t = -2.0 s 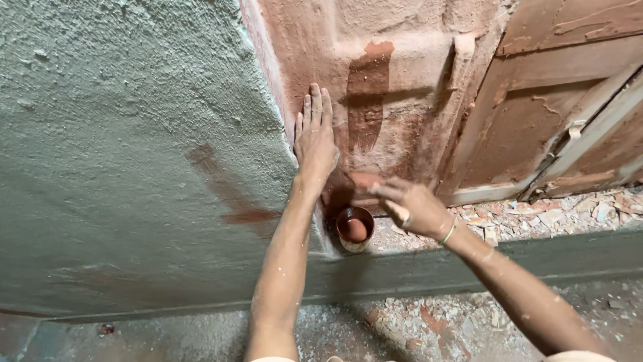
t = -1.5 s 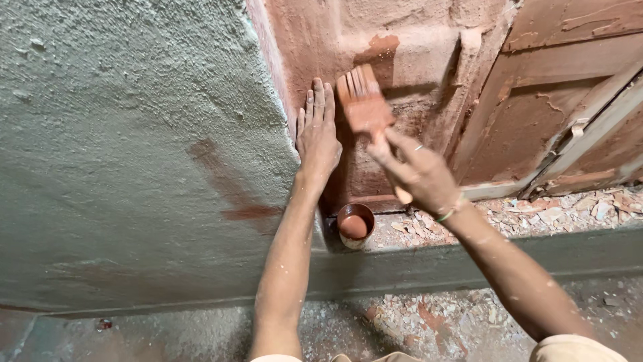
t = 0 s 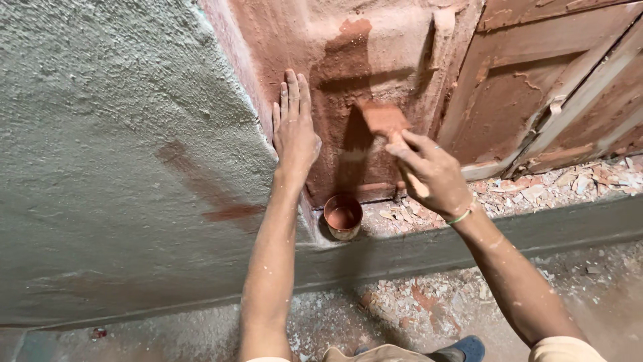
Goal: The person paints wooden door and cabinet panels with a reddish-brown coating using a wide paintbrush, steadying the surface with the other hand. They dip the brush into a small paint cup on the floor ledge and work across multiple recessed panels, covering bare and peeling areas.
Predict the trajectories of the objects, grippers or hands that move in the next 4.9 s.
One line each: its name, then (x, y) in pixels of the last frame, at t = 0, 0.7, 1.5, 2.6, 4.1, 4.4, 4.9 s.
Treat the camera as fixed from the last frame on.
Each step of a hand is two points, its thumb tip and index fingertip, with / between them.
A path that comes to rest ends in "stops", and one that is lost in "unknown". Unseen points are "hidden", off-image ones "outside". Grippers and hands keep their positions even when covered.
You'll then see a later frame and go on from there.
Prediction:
wide wooden-handled paintbrush: (393, 134) (392, 169) (405, 177) (463, 159) (387, 142) (459, 87) (421, 116)
left hand: (298, 130)/(298, 74) (294, 131)/(298, 75) (290, 130)/(295, 73) (290, 128)/(294, 73) (300, 128)/(298, 75) (294, 130)/(293, 78) (289, 136)/(285, 84)
right hand: (398, 165)/(390, 146) (398, 188)/(389, 172) (413, 198)/(402, 182) (458, 176)/(463, 164) (390, 165)/(386, 149) (455, 118)/(465, 91) (430, 142)/(420, 122)

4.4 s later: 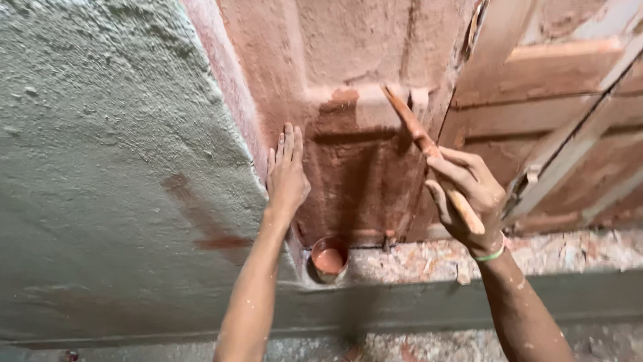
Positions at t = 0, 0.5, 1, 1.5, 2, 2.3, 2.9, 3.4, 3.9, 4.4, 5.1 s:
wide wooden-handled paintbrush: (430, 153) (401, 173) (420, 110) (390, 134) (352, 200) (335, 148) (317, 207) (303, 150) (338, 85) (353, 124) (375, 80)
left hand: (292, 172)/(296, 128) (287, 177)/(289, 132) (297, 176)/(296, 134) (304, 177)/(300, 136) (307, 174)/(298, 135) (314, 201)/(290, 163) (294, 216)/(272, 179) (298, 218)/(279, 180) (299, 217)/(277, 180) (316, 214)/(290, 171) (315, 190)/(287, 146)
right hand: (428, 178)/(434, 157) (409, 197)/(399, 178) (422, 148)/(416, 127) (389, 155)/(379, 144) (374, 220)/(348, 205) (349, 171)/(324, 152) (338, 219)/(301, 198) (310, 170)/(297, 146) (341, 111)/(342, 103) (359, 136)/(359, 131) (375, 98)/(378, 91)

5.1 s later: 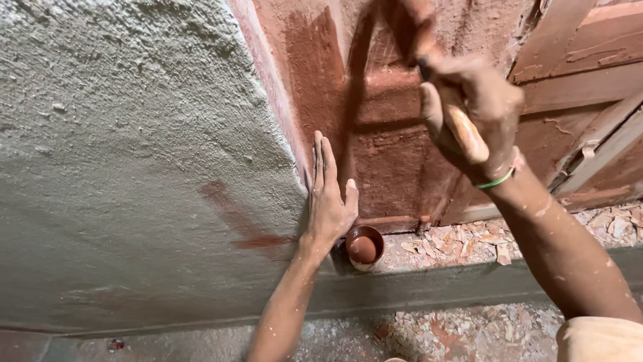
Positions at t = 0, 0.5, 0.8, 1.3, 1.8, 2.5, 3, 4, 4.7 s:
wide wooden-handled paintbrush: (428, 60) (388, 135) (419, 85) (494, 89) (485, 120) (500, 96) (458, 113) (435, 131) (426, 91)
left hand: (350, 182)/(319, 138) (348, 171)/(320, 126) (350, 161)/(327, 113) (363, 152)/(347, 102) (373, 146)/(361, 94) (358, 140)/(356, 97) (360, 136)/(356, 94) (352, 134)/(341, 88) (350, 134)/(343, 90)
right hand: (427, 82)/(431, 73) (393, 151)/(396, 149) (420, 115)/(417, 106) (492, 127)/(497, 113) (486, 144)/(490, 138) (490, 128)/(498, 121) (456, 149)/(456, 124) (448, 163)/(418, 129) (437, 126)/(412, 101)

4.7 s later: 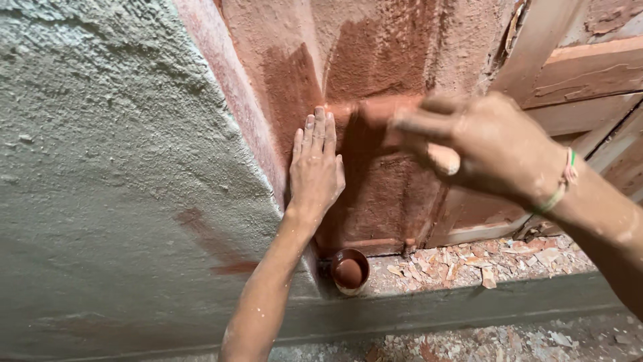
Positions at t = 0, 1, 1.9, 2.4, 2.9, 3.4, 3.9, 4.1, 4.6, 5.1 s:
wide wooden-handled paintbrush: (402, 123) (354, 73) (313, 67) (310, 145) (326, 181) (337, 116) (391, 73) (389, 217) (473, 244) (384, 252)
left hand: (334, 159)/(326, 116) (330, 187)/(285, 136) (337, 199)/(320, 157) (339, 217)/(288, 169) (347, 216)/(297, 166) (360, 198)/(291, 152) (356, 196)/(303, 150) (368, 196)/(319, 149) (382, 236)/(350, 196) (355, 297)/(326, 263)
right hand: (413, 156)/(388, 132) (365, 96)/(383, 96) (316, 123)/(330, 86) (307, 147)/(319, 147) (332, 182)/(330, 179) (350, 137)/(344, 130) (400, 97)/(407, 97) (412, 228)/(390, 216) (487, 252)/(482, 237) (388, 254)/(386, 245)

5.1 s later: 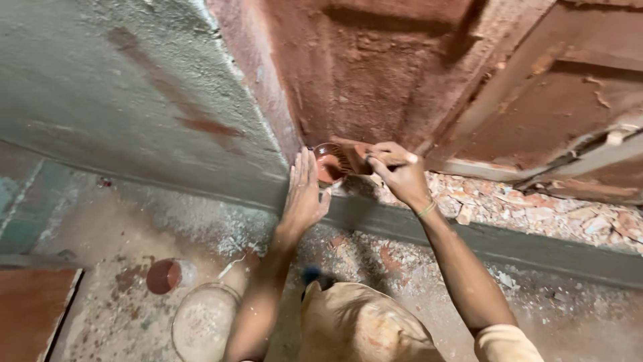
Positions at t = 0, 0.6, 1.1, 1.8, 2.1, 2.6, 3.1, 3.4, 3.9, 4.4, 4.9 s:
wide wooden-handled paintbrush: (369, 158) (372, 168) (487, 154) outside outside (516, 48) (451, 118) (459, 108) outside (486, 102) (463, 135)
left hand: (327, 190)/(307, 150) (317, 186)/(302, 145) (366, 125)/(356, 57) outside outside outside outside outside outside outside outside
right hand: (372, 161)/(374, 152) (387, 175)/(384, 170) (515, 183)/(515, 160) outside outside (521, 115)/(491, 62) (462, 152)/(449, 130) (475, 155)/(437, 118) outside (472, 129)/(477, 99) (465, 142)/(463, 132)

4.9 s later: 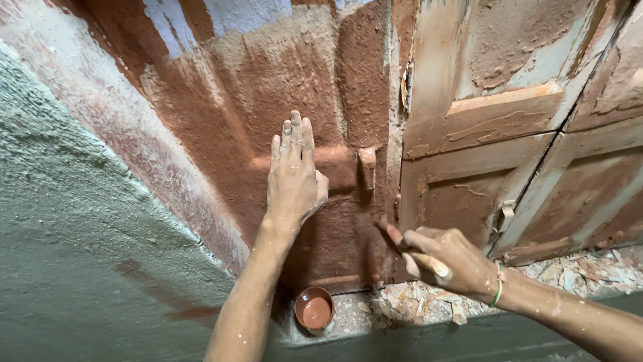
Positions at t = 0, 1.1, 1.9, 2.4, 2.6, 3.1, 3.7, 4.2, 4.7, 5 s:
wide wooden-handled paintbrush: (404, 246) (379, 68) (322, 129) (309, 25) (330, 168) (371, 26) outside (435, 97) (430, 228) (454, 73)
left hand: (311, 176)/(300, 119) (316, 173)/(306, 118) (289, 179)/(272, 132) (278, 172)/(273, 127) (282, 176)/(271, 128) (282, 174)/(269, 130) (305, 154)/(287, 103) (340, 148)/(324, 91) (359, 151)/(337, 101) (360, 153)/(337, 104)
right hand: (408, 251)/(403, 244) (370, 91)/(379, 82) (350, 145)/(315, 148) (343, 85)/(325, 68) (356, 181)/(328, 182) (374, 74)/(371, 62) (460, 53)/(456, 43) (445, 124)/(436, 111) (427, 233)/(421, 217) (454, 113)/(467, 101)

